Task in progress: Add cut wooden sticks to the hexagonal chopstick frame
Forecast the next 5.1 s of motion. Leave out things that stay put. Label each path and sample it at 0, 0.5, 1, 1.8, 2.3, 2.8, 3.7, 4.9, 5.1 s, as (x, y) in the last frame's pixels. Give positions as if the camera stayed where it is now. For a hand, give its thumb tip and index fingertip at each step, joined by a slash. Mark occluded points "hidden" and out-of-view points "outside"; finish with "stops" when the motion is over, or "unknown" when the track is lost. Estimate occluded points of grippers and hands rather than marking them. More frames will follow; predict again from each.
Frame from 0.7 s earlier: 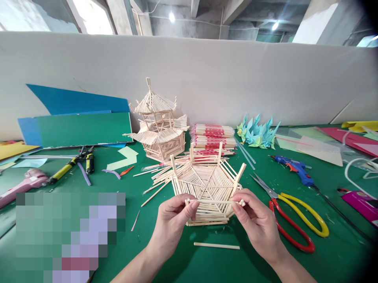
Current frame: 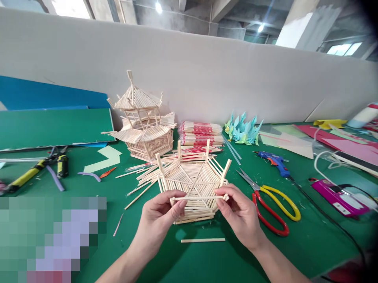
cut wooden stick: (200, 197) (215, 197) (216, 196) (217, 196) (200, 198) (199, 199) (204, 199) (201, 198) (201, 198)
left hand: (184, 201)/(185, 197) (207, 201)/(212, 197) (207, 199)/(209, 203) (206, 199)/(209, 202) (190, 209)/(188, 179) (181, 208)/(183, 197) (180, 197)/(188, 201) (181, 196)/(187, 208) (180, 195)/(186, 208)
right hand: (220, 203)/(216, 197) (222, 204)/(216, 193) (222, 203)/(214, 198) (221, 202)/(215, 199) (228, 206)/(224, 191) (228, 205)/(221, 193) (235, 197)/(221, 196) (224, 192)/(217, 203) (223, 192)/(221, 207)

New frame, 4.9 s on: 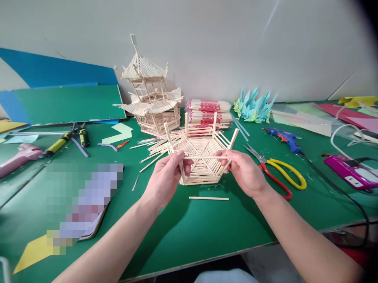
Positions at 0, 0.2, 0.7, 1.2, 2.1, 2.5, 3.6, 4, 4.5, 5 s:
right hand: (227, 153)/(220, 164) (227, 153)/(224, 167) (226, 152)/(226, 168) (226, 153)/(226, 168) (226, 153)/(225, 168) (226, 153)/(223, 167) (230, 150)/(221, 160) (230, 152)/(222, 161) (228, 155)/(224, 164) (231, 152)/(223, 160)

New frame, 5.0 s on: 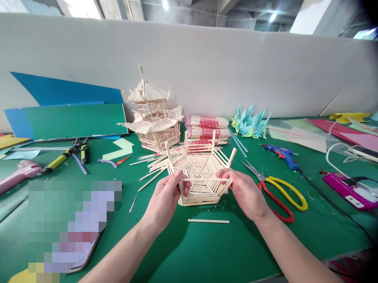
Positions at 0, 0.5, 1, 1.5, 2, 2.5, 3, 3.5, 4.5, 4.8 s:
cut wooden stick: (209, 221) (209, 221) (209, 221) (207, 226) (204, 202) (204, 188) stops
left hand: (182, 171)/(189, 182) (187, 175)/(189, 184) (160, 193)/(164, 184) (196, 250)/(202, 251) (210, 199)/(215, 200) (207, 185)/(213, 188) stops
right hand: (230, 174)/(223, 182) (229, 174)/(221, 181) (244, 196)/(243, 194) (222, 224)/(223, 230) (232, 201)/(228, 199) (231, 189)/(225, 180) stops

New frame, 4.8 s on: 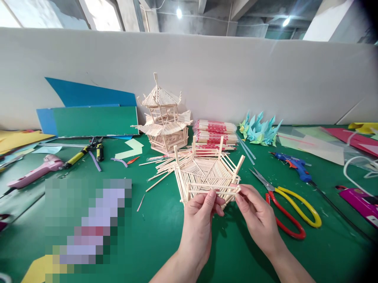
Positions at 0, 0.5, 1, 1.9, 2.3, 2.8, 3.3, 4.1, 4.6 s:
left hand: (217, 190)/(223, 194) (217, 190)/(223, 200) (217, 190)/(222, 202) (192, 192)/(195, 192) (192, 193)/(194, 194) (193, 192)/(194, 194) (195, 189)/(194, 194) stops
right hand: (237, 198)/(231, 189) (234, 199)/(231, 188) (224, 194)/(224, 197) stops

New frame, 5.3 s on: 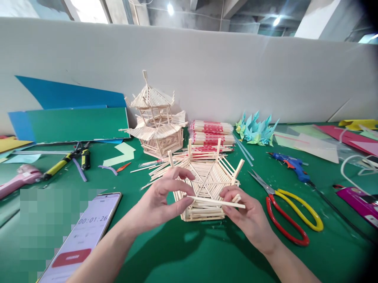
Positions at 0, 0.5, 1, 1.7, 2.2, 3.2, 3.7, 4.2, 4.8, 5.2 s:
cut wooden stick: (211, 202) (213, 204) (214, 204) (221, 198) (213, 269) (209, 255) (209, 254) (210, 256) (209, 260) (201, 245)
cut wooden stick: (216, 202) (209, 249) (210, 249) (212, 252) (211, 253) (209, 252) (210, 252) (210, 252) (216, 253) (216, 237)
left hand: (189, 201)/(194, 204) (189, 245)/(192, 258) (192, 246)/(195, 257) (189, 249)/(193, 258) (190, 252)/(195, 255) (185, 258)/(189, 256) (184, 255)/(188, 261) (183, 256)/(189, 258) (196, 252)/(193, 263) (177, 249)/(181, 263)
right hand: (225, 206)/(226, 208) (226, 207)/(227, 209) (224, 206)/(226, 208) (233, 202)/(234, 202) (231, 269)/(227, 274) (238, 257)/(234, 255) (238, 256)/(234, 257) (238, 257)/(233, 256) (229, 257)/(226, 264) (232, 237)/(230, 243)

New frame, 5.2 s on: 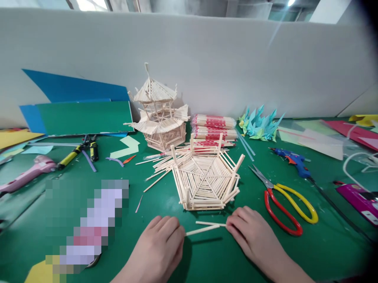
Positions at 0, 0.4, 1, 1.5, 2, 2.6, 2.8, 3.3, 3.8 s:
cut wooden stick: (200, 230) (210, 237) (221, 222) (209, 200) (209, 197) (212, 197) (210, 195) stops
cut wooden stick: (214, 224) (220, 218) stops
left hand: (179, 232)/(182, 244) (188, 243)/(195, 255) (217, 221)/(220, 218) (202, 193)/(209, 198) (203, 192)/(209, 195) (205, 191)/(213, 194) (205, 191)/(212, 194) stops
right hand: (229, 225)/(227, 230) (238, 225)/(232, 217) (234, 220)/(229, 221) (234, 205)/(234, 188) (229, 202)/(224, 193) (228, 202)/(224, 195) (229, 203)/(224, 197) (228, 201)/(223, 197) (228, 200)/(224, 200)

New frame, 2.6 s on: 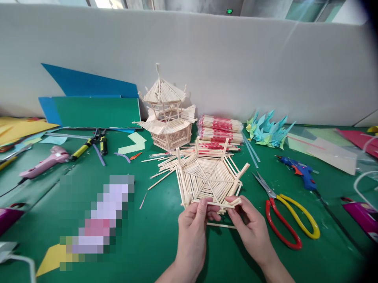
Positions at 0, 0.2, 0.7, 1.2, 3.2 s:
cut wooden stick: (213, 204) (212, 202) (211, 202) (210, 202) (237, 237)
scissors with red and yellow handles: (285, 208) (285, 208) (285, 208) (285, 208) (319, 238)
left hand: (208, 199)/(215, 201) (208, 198)/(214, 201) (207, 197)/(212, 200) (206, 197)/(211, 200) (231, 232)/(233, 233)
right hand: (229, 210)/(226, 203) (229, 211)/(225, 204) (229, 209)/(225, 205) (229, 208)/(225, 207) (302, 238)/(283, 228)

